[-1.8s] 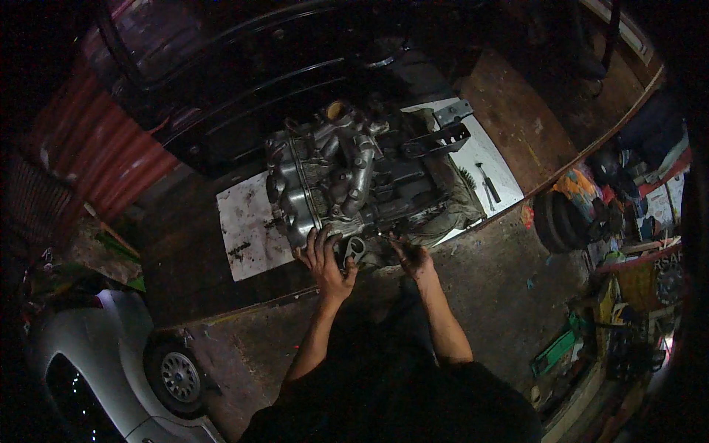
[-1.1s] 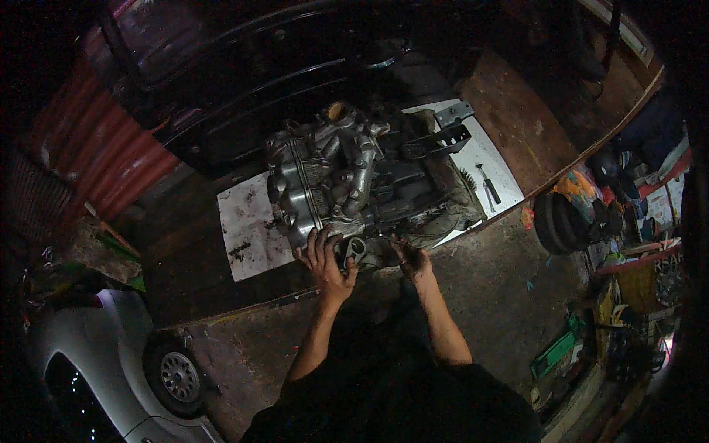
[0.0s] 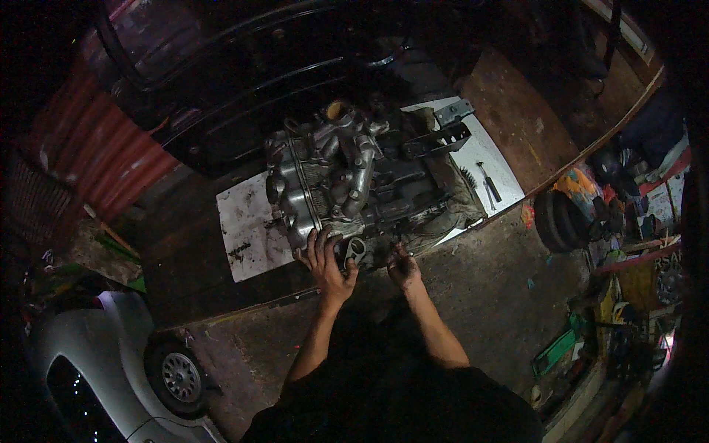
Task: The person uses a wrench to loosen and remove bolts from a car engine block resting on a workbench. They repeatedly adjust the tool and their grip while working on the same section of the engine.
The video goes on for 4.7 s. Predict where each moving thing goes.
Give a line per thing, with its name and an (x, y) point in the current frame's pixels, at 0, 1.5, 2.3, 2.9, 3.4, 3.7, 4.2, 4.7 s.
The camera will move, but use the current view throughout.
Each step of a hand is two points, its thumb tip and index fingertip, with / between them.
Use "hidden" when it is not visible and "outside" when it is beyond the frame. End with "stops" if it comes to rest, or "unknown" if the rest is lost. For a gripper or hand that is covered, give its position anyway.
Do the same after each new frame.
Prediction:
silver ring wrench: (400, 249) (376, 253) (411, 237) (407, 239) (406, 239) (404, 240) (384, 254) (359, 247)
right hand: (398, 255)/(394, 249) (379, 263)/(383, 242) (417, 237)/(415, 232) (415, 240)/(407, 235) (413, 240)/(404, 235) (411, 242)/(404, 236) (388, 248)/(389, 235) (376, 257)/(372, 234)

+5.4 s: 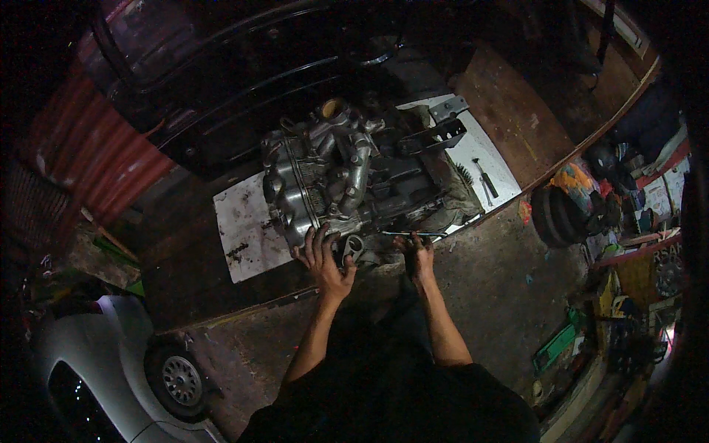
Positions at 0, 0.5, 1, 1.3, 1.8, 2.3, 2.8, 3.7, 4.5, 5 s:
silver ring wrench: (412, 234) (407, 233) (404, 233) (397, 236) (405, 236) (411, 233) (413, 228) (388, 259) (414, 233) (412, 230)
right hand: (414, 234)/(416, 231) (406, 235)/(409, 228) (404, 235)/(404, 230) (398, 236)/(391, 232) (388, 232)/(400, 222) (392, 236)/(404, 226) (400, 226)/(399, 225) (386, 248)/(387, 241) (398, 232)/(399, 227) (394, 231)/(398, 225)

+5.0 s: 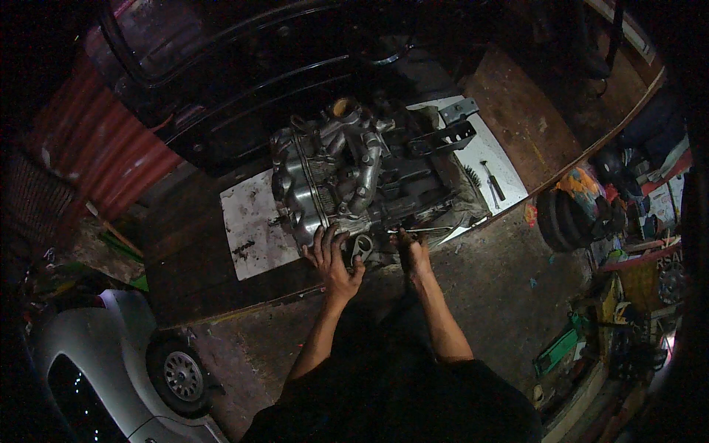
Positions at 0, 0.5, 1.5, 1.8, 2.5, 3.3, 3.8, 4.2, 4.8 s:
silver ring wrench: (420, 230) (418, 233) (400, 242) (401, 240) (418, 226) (400, 243) (419, 235) (412, 237) (420, 229)
right hand: (402, 231)/(406, 225) (407, 232)/(401, 228) (403, 238)/(393, 233) (403, 237)/(393, 233) (405, 230)/(405, 224) (385, 251)/(396, 239) (407, 234)/(403, 230) (406, 232)/(398, 229) (405, 232)/(406, 225)

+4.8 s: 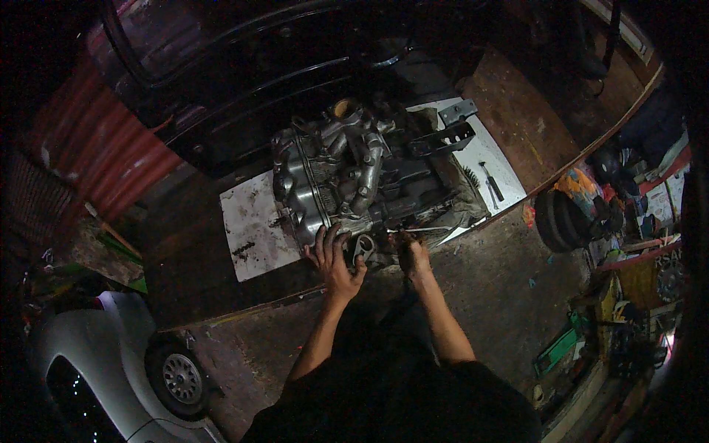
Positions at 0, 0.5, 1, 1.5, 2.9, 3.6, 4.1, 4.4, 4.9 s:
silver ring wrench: (419, 229) (369, 249) (419, 232) (417, 233) (419, 231) (419, 232) (417, 231) (410, 227) (408, 249)
right hand: (404, 232)/(405, 226) (391, 257)/(385, 235) (408, 233)/(407, 230) (406, 232)/(399, 229) (410, 231)/(408, 228) (410, 231)/(410, 228) (409, 228)/(404, 227) (398, 232)/(400, 225) (398, 248)/(399, 240)

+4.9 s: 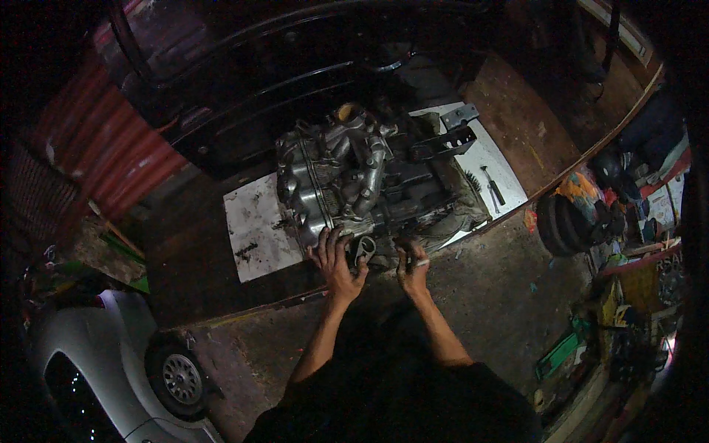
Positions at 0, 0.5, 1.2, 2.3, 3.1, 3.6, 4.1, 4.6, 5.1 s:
silver ring wrench: (410, 251) (417, 237) (419, 234) (456, 245) (501, 288) (522, 292) (514, 314) (490, 366) (480, 415)
left hand: (366, 257)/(350, 237) (364, 256)/(350, 237) (364, 258)/(350, 240) (365, 256)/(351, 237) (362, 257)/(348, 236) (355, 252)/(341, 234) (408, 348)/(396, 334) (465, 384)/(466, 372) (462, 422)/(462, 416)
right hand: (400, 251)/(401, 242) (411, 233)/(402, 233) (411, 238)/(409, 234) (432, 245)/(435, 243) (483, 278)/(480, 277) (509, 305)/(504, 301) (520, 331)/(513, 332) (510, 369)/(507, 366) (501, 412)/(502, 408)

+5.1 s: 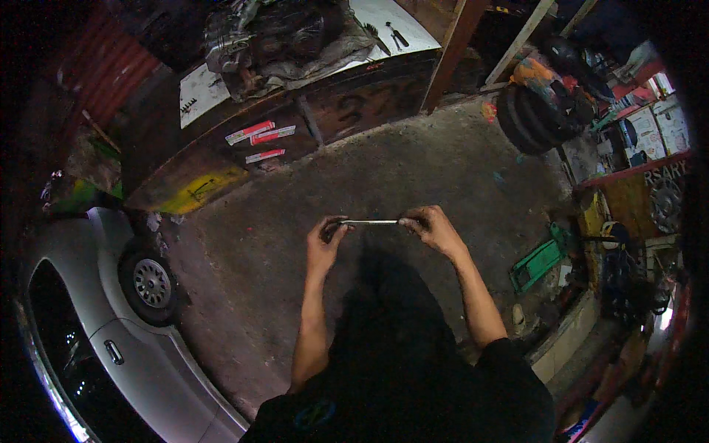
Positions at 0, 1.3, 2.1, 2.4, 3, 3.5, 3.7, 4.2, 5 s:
silver ring wrench: (371, 223) (447, 250) (363, 189) (344, 155) (311, 90) (286, 82) (283, 78) (282, 78) (285, 92)
left hand: (345, 227)/(345, 219) (419, 277)/(418, 273) (330, 215)/(327, 210) (316, 178)/(312, 175) (284, 118)/(284, 118) (234, 52)/(236, 54) (234, 45)/(236, 46) (238, 42)/(241, 41) (239, 43)/(243, 45)
right hand: (403, 222)/(409, 224) (477, 226)/(475, 220) (396, 173)/(393, 168) (369, 143)/(362, 145) (320, 78)/(312, 79) (290, 72)/(289, 71) (288, 70)/(291, 67) (284, 69)/(287, 69) (278, 94)/(288, 93)

